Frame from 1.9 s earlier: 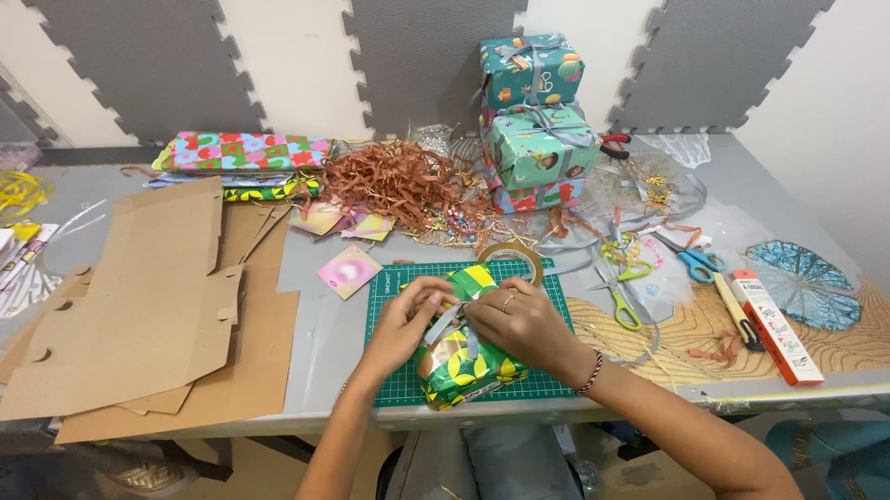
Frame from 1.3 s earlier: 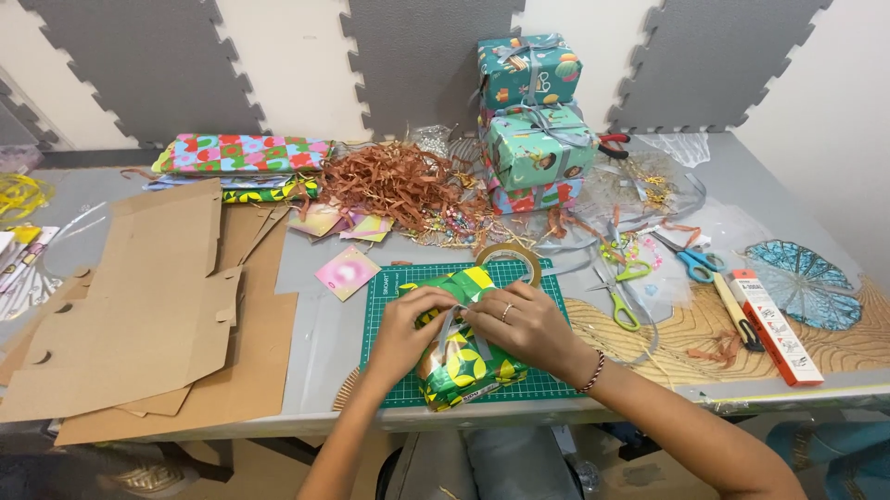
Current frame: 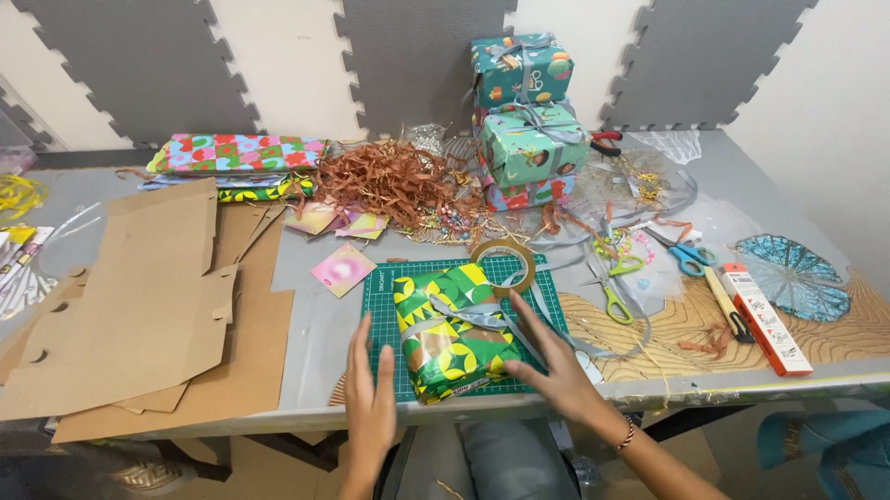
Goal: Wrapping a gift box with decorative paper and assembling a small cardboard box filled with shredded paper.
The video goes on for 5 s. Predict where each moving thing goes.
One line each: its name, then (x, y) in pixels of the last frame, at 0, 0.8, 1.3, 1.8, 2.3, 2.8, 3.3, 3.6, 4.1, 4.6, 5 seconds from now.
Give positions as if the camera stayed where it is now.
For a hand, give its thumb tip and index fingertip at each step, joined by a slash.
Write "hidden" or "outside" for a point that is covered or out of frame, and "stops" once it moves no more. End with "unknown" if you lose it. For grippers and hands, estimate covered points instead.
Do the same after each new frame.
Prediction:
green and yellow wrapped gift box with ribbon: (455, 331) (444, 325) (450, 306) (531, 101) (545, 97) (550, 104) stops
long pink and yellow phone strap card: (313, 217) (313, 217) (313, 217) (313, 217) (313, 217) (313, 217) (313, 217) (302, 214) (343, 128) (413, 253) (465, 346)
left hand: (384, 349)/(366, 315) (423, 357)/(390, 321) (499, 434)/(427, 355) (486, 345)/(455, 312) (476, 342)/(460, 325) (469, 348)/(475, 350) (444, 345)/(456, 349) (424, 349)/(434, 353) (422, 346)/(432, 347) (403, 358)/(394, 348) (455, 359)/(449, 331)
right hand: (506, 360)/(513, 290) (464, 381)/(488, 302) (516, 337)/(518, 275) (572, 62)/(570, 37) (521, 145)/(521, 131) (412, 252)/(409, 242) (329, 227)/(331, 227) (311, 234)/(321, 235) (378, 122)/(374, 120) (457, 307)/(441, 288) (514, 369)/(493, 353)

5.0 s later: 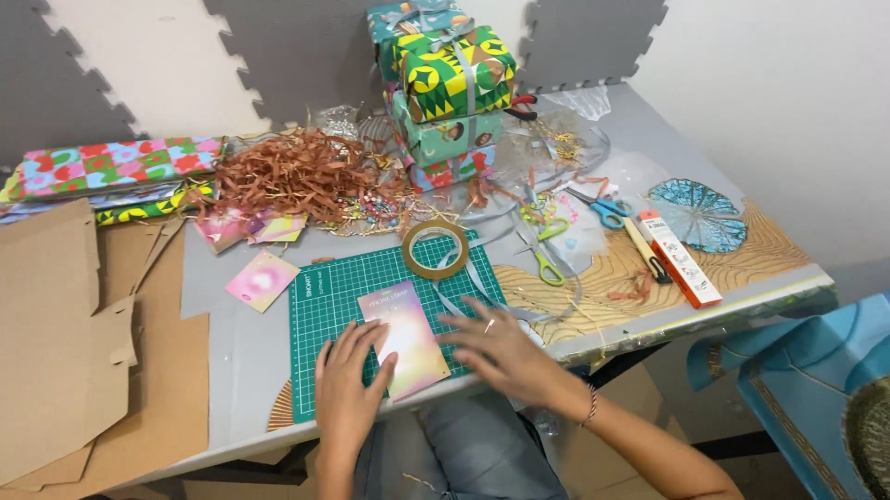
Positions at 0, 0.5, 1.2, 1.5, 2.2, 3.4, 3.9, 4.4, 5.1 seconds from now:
green and pink beaded phone strap: (545, 212) (545, 212) (548, 200) (547, 183) (413, 253) (418, 319) (424, 331) (460, 338) (460, 301)
left hand: (396, 355)/(387, 326) (395, 358)/(391, 327) (391, 358)/(390, 328) (391, 358)/(389, 328) (370, 262)/(393, 266) (372, 290)/(397, 291) (369, 282)/(396, 302) (426, 255)/(426, 286) (380, 269)/(389, 307)
right hand: (455, 354)/(434, 342) (592, 191)/(581, 195) (572, 156)/(571, 161) (571, 147)/(563, 140) (460, 184)/(453, 179) (460, 268)/(449, 271) (466, 291)/(451, 288) (450, 261)/(413, 272) (423, 293)/(414, 290)

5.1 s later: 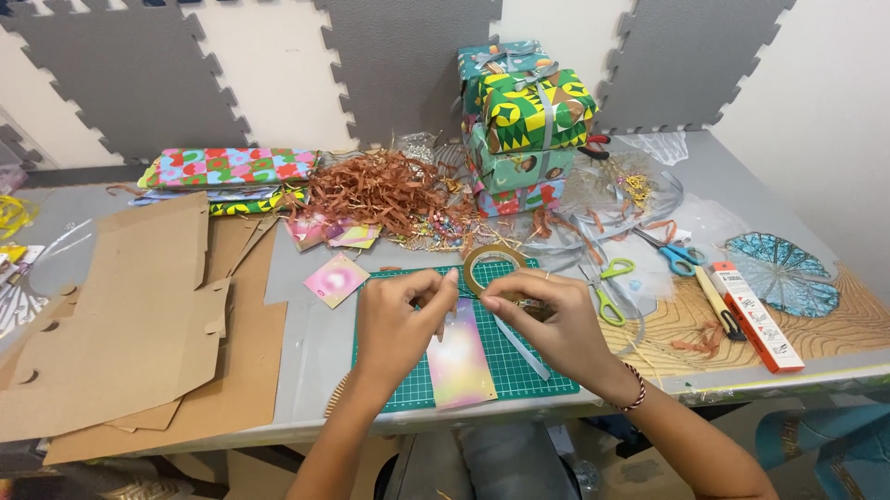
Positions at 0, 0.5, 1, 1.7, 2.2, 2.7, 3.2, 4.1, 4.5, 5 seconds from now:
long pink and yellow phone strap card: (458, 356) (458, 356) (458, 356) (458, 356) (458, 356) (460, 354) (466, 363) (480, 360) stops
green and pink beaded phone strap: (521, 317) (537, 369) (521, 335) (535, 325) (546, 317) hidden hidden hidden hidden (524, 328)
left hand: (451, 277)/(455, 312) (454, 322)/(464, 324) (470, 331)/(457, 329) (460, 348)/(463, 391) (473, 342)/(461, 403) (441, 337)/(423, 307) (451, 321)/(454, 311) (460, 335)/(463, 339) (466, 337)/(449, 313) (458, 336)/(443, 315)
right hand: (487, 304)/(479, 300) (483, 326)/(472, 335) (485, 331)/(471, 337) (477, 365)/(478, 356) (487, 359)/(493, 359) (498, 329)/(496, 334) (490, 330)/(483, 326) (486, 334)/(485, 330) (484, 332)/(490, 331) (486, 327)/(487, 297)

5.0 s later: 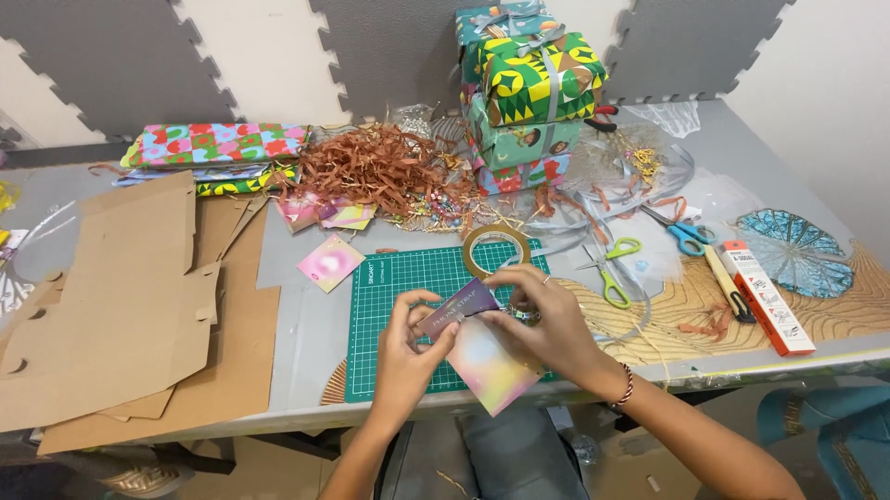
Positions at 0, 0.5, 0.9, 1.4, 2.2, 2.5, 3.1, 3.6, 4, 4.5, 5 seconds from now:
long pink and yellow phone strap card: (480, 347) (476, 348) (476, 348) (484, 350) (483, 350) (478, 352) (475, 355) (477, 349) (477, 347) (454, 372) (438, 352)
green and pink beaded phone strap: (526, 318) (522, 323) (520, 325) (530, 337) (531, 342) (529, 346) (525, 348) (528, 345) (524, 341) (512, 352) (490, 349)
left hand: (456, 326)/(440, 303) (465, 336)/(465, 316) (466, 335)/(448, 347) (462, 336)/(468, 332) (462, 334)/(471, 344) (461, 330)/(476, 325) (457, 328)/(478, 324) (451, 332)/(431, 333) (475, 327)/(461, 320) (455, 320)/(454, 320) (434, 307)/(435, 308)
right hand: (485, 316)/(487, 285) (482, 322)/(475, 325) (479, 329)/(482, 332) (488, 323)/(501, 344) (487, 327)/(504, 347) (482, 328)/(501, 347) (480, 328)/(493, 344) (488, 321)/(492, 330) (481, 321)/(490, 336) (481, 345)/(490, 353) (474, 356)/(465, 296)

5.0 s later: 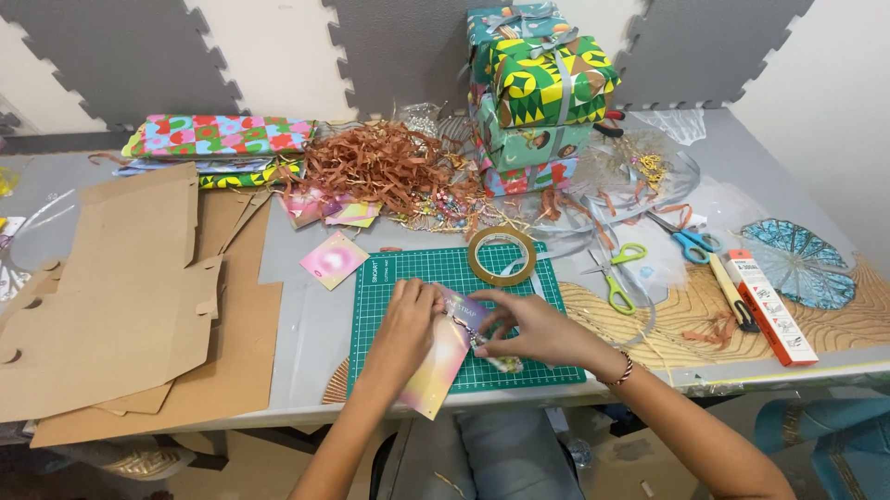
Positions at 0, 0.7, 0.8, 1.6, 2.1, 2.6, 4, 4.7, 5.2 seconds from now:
green and pink beaded phone strap: (492, 351) (464, 340) (454, 338) (424, 342) stops
clear plastic sleeve: hidden hidden hidden hidden (658, 266) (652, 263) (622, 246) (627, 213) (606, 266)
bunch of clear plastic bags: (663, 260) (663, 260) (663, 260) (663, 260) (669, 271) (659, 275) (618, 261) (630, 264) (620, 251)
left hand: (437, 307)/(438, 309) (416, 292)/(417, 298) (415, 290)/(414, 297) (396, 282)/(400, 277) (396, 290)/(394, 279) (388, 290)/(388, 278) (392, 287)/(394, 275) (415, 290)/(412, 281) (410, 290)/(415, 283)
right hand: (478, 358)/(469, 297) (474, 347)/(475, 336) (467, 349)/(458, 328) (643, 237)/(647, 234) (666, 274)/(672, 270) (700, 254)/(697, 240) (656, 209)/(660, 184) (654, 171)/(648, 174) (626, 264)/(627, 263)

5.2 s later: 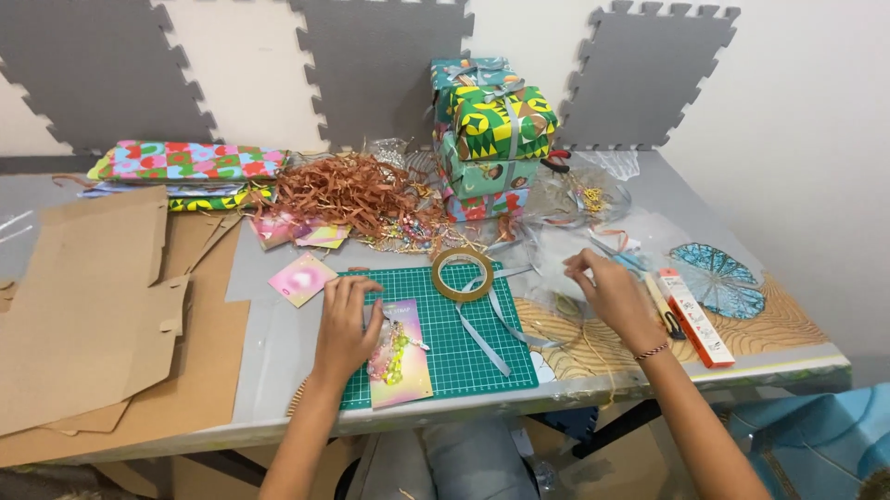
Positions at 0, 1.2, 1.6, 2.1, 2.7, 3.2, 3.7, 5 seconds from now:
long pink and yellow phone strap card: (398, 353) (398, 353) (395, 351) (404, 320) (409, 332) (420, 355) (428, 366) (405, 362)
green and pink beaded phone strap: (392, 353) (392, 353) (391, 350) (399, 322) (411, 328) (427, 359) (434, 371) (412, 369)
clear plastic sleeve: (553, 278) (367, 446) (358, 439) (371, 458) (405, 451) (411, 456) (411, 453) (402, 383)
left hand: (377, 301)/(382, 294) (359, 421)/(364, 411) (340, 419)/(345, 414) (350, 423)/(349, 415) (384, 432)/(385, 423) (383, 428)/(389, 414) (385, 428)/(395, 411) (385, 370)/(381, 360)
right hand: (570, 276)/(571, 274) (398, 298)/(397, 284) (375, 327)/(381, 302) (412, 283)/(398, 272) (443, 288)/(429, 275) (446, 308)/(429, 298) (437, 314)/(419, 314) (405, 316)/(395, 306)

